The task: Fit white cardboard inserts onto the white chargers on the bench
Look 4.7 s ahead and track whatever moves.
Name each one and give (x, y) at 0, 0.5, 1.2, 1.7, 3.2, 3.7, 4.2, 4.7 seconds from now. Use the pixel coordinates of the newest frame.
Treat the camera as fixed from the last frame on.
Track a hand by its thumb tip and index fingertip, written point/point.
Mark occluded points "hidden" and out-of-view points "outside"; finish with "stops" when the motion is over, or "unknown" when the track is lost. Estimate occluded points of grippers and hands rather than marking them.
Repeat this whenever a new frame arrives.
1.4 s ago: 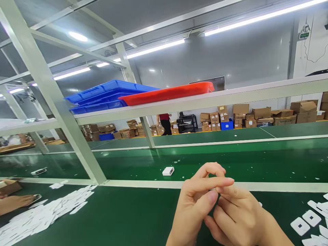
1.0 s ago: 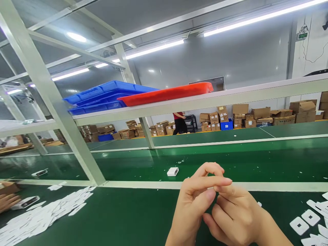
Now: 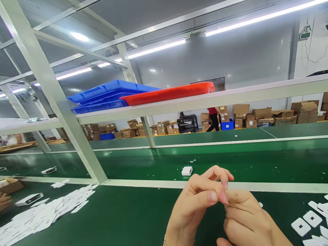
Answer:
white USB charger: (187, 171) (187, 171) (187, 171) (187, 171) (241, 202) (231, 195) (223, 175) (236, 180)
white slotted insert: hidden hidden hidden hidden outside (302, 175) (250, 167) (240, 183)
left hand: (219, 196)/(227, 209) (217, 195)/(226, 203) (216, 182)/(223, 173) (139, 177)/(126, 164) (246, 213)/(240, 205) (232, 200)/(235, 185) (219, 181)/(221, 169) (229, 189)/(226, 172)
right hand: (226, 235)/outside (226, 233)/outside (230, 223)/(231, 240) (212, 171)/(213, 165) outside (299, 172)/(289, 171) (247, 176)/(239, 160) (237, 190)/(227, 167)

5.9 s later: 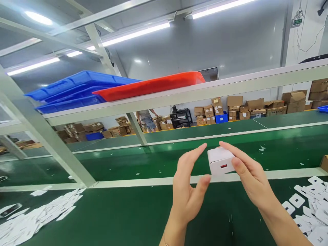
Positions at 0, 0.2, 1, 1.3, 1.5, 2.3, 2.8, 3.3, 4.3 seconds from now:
white USB charger: (220, 161) (220, 159) (227, 163) (225, 160) (222, 159) (222, 159) (225, 159) (223, 164) (228, 169)
white slotted insert: (223, 167) (221, 168) (229, 177) (227, 172) (226, 171) (226, 167) (229, 167) (225, 177) (230, 186)
left hand: (212, 173)/(207, 147) (214, 166)/(211, 147) (218, 175)/(205, 174) (218, 168)/(207, 170) (218, 167)/(205, 168) (217, 163)/(205, 168) (225, 166)/(214, 151) (222, 173)/(216, 152) (222, 186)/(214, 155)
right hand: (230, 158)/(218, 145) (230, 163)/(218, 146) (221, 176)/(224, 162) (225, 169)/(223, 160) (231, 165)/(221, 158) (235, 157)/(223, 159) (236, 159)/(224, 160) (234, 170)/(221, 168) (230, 190)/(226, 178)

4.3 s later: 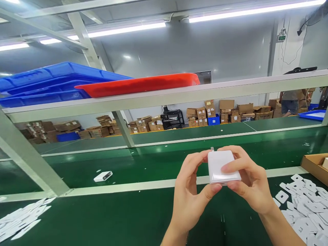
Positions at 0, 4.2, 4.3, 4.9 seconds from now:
left hand: (218, 182)/(211, 154) (156, 169)/(160, 166) (165, 162)/(169, 159) (157, 178)/(157, 178)
right hand: (226, 185)/(223, 175) (282, 180)/(292, 183) (278, 175)/(285, 176) (197, 167)/(202, 175)

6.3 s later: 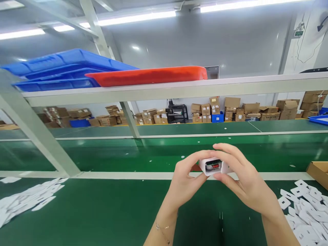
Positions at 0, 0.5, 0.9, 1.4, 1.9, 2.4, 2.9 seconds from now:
white USB charger: (212, 166) (225, 177) (222, 165) (215, 161) (210, 163) (209, 158) hidden
white slotted insert: (225, 167) (223, 182) (219, 173) (218, 170) (213, 170) (218, 164) (227, 167)
left hand: (210, 169)/(213, 157) (209, 185)/(216, 164) (215, 174)/(221, 159) (213, 176)/(220, 157) (209, 169)/(215, 157) (214, 163)/(206, 144) (224, 171)/(218, 149)
right hand: (217, 170)/(209, 153) (210, 193)/(196, 165) (221, 171)/(215, 145) (222, 160)/(212, 145) (216, 161)/(208, 144) (222, 156)/(218, 144) (234, 156)/(219, 148)

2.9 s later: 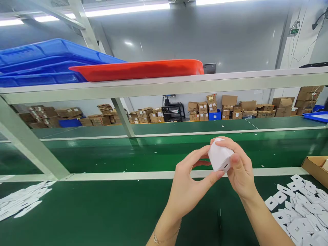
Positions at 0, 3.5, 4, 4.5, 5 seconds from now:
white slotted insert: hidden (284, 186) (263, 166) (202, 170) (208, 166)
left hand: (223, 170)/(216, 147) (187, 170)/(187, 161) (192, 175)/(194, 165) (200, 172)/(206, 162) (200, 162)/(201, 162)
right hand: (233, 154)/(217, 146) (285, 182)/(284, 178) (265, 173)/(259, 169) (205, 180)/(196, 171) (213, 172)/(204, 161)

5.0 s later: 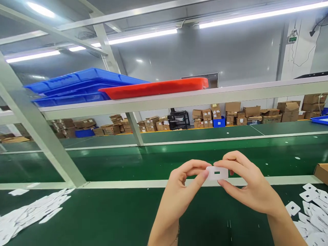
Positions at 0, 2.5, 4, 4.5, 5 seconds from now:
white slotted insert: (217, 173) (213, 165) (212, 168) (211, 169) (209, 169)
left hand: (209, 169)/(210, 169) (204, 162)/(207, 160) (212, 168)/(204, 162) unknown
right hand: (222, 179)/(213, 168) (258, 158)/(249, 150) (229, 172)/(224, 160) (298, 190)/(295, 186) (303, 196)/(300, 191)

